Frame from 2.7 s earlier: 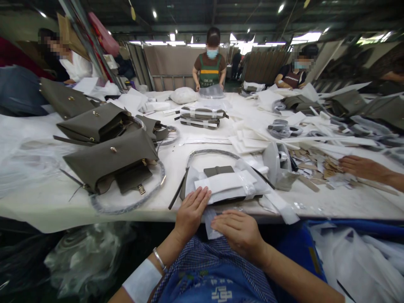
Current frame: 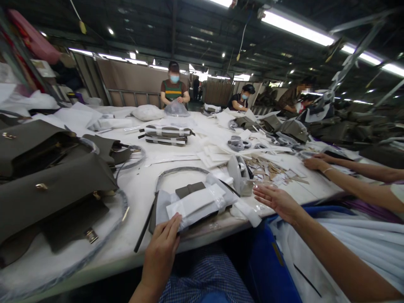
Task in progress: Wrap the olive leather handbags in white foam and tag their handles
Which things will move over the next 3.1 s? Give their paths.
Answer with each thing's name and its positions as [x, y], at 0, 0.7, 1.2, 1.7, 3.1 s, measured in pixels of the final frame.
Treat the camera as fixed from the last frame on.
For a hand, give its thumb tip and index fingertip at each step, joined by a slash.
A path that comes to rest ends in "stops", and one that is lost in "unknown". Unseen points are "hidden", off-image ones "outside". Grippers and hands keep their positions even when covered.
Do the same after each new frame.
right hand: [259, 187]/[256, 187] [250, 202]/[245, 201] [190, 221]/[192, 219] [178, 212]/[178, 211] [175, 214]/[167, 192]

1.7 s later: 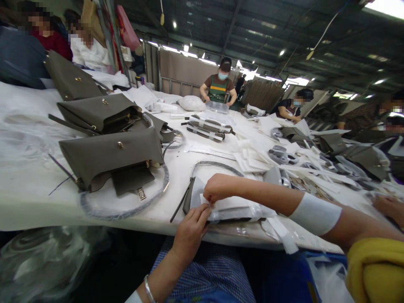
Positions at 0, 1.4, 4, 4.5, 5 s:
olive handbag wrapped in white foam: [227, 205] [220, 204] hidden [235, 190] [235, 190]
brown paper hang tag: hidden hidden hidden [336, 207] [278, 209]
right hand: [211, 203]/[210, 202] [207, 204]/[201, 181] [313, 207]/[315, 207] [350, 191]/[338, 193] [296, 211]/[279, 189]

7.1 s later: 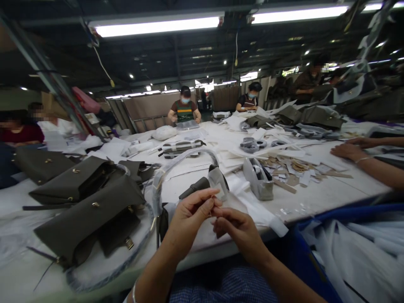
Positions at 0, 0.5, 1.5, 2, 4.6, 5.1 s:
olive handbag wrapped in white foam: [193, 199] [185, 212] [184, 206] [184, 206] hidden hidden
brown paper hang tag: [206, 209] [188, 202] [161, 226] [155, 211] hidden hidden
left hand: [215, 201]/[219, 192] [158, 189]/[161, 182] [143, 215]/[143, 198] [132, 215]/[143, 198] unknown
right hand: [217, 219]/[210, 214] [179, 187]/[179, 195] [175, 219]/[161, 215] [159, 211]/[158, 209] [262, 149]/[261, 152] [250, 150]/[250, 148]

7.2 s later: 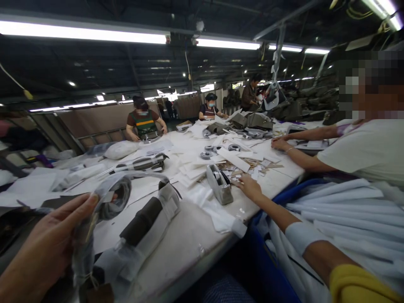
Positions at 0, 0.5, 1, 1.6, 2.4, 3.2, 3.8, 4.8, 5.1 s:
olive handbag wrapped in white foam: [140, 242] [141, 236] [122, 255] [110, 269] [99, 283] [110, 270] [127, 259] [129, 248] [132, 249]
coiled strap in plastic wrap: [116, 206] [117, 206] [114, 213] [115, 215] [112, 217] [121, 212] [134, 206] [128, 204] [127, 206]
small cardboard strip: hidden [238, 178] [159, 207] [122, 232] [121, 230] [113, 228] [121, 225] [114, 221] [115, 221]
right hand: [238, 183]/[238, 181] [241, 182]/[241, 184] [172, 214]/[170, 211] [119, 220]/[112, 227] [122, 229]/[117, 221] [116, 225]/[125, 230] [121, 226]/[124, 225] [225, 182]/[225, 183] [225, 198]/[228, 201]

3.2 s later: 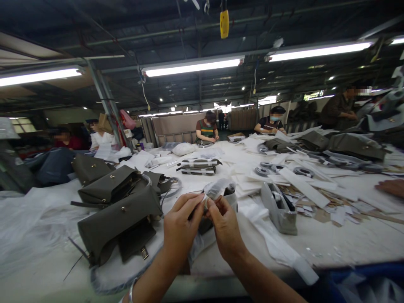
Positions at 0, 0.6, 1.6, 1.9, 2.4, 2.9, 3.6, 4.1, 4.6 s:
coiled strap in plastic wrap: [215, 191] [220, 191] [212, 189] [211, 190] [205, 196] [202, 195] [218, 196] [218, 194] [218, 189]
left hand: [202, 204]/[207, 197] [208, 210]/[207, 195] [207, 198]/[198, 189] [203, 197]/[197, 187] [209, 205]/[205, 194] [208, 211]/[204, 197] [212, 212]/[205, 196] [212, 207]/[204, 194] [195, 210]/[195, 198]
right hand: [208, 199]/[209, 206] [210, 201]/[208, 203] [292, 207]/[289, 208] [288, 225]/[292, 230] [226, 211]/[223, 215] [213, 207]/[216, 219] [217, 211]/[216, 212] [222, 203]/[216, 201] [211, 193]/[209, 188]

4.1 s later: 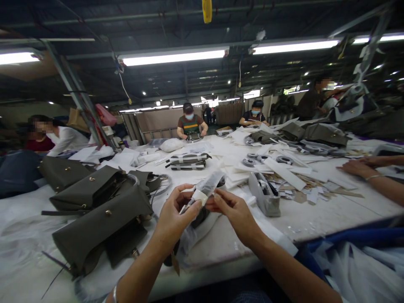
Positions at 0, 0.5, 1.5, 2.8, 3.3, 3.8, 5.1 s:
olive handbag wrapped in white foam: [197, 222] [201, 218] [193, 152] [187, 152] stops
olive handbag with gold clasp: [104, 227] [104, 227] [104, 227] [104, 227] [113, 222] [118, 237] [187, 231]
left hand: [202, 200]/[194, 188] [186, 205]/[185, 192] [171, 145]/[168, 149] [152, 180]/[150, 173] [115, 209]/[109, 212] [125, 211]/[118, 216] [183, 255]/[189, 225]
right hand: [213, 195]/[207, 194] [200, 186]/[199, 181] unknown

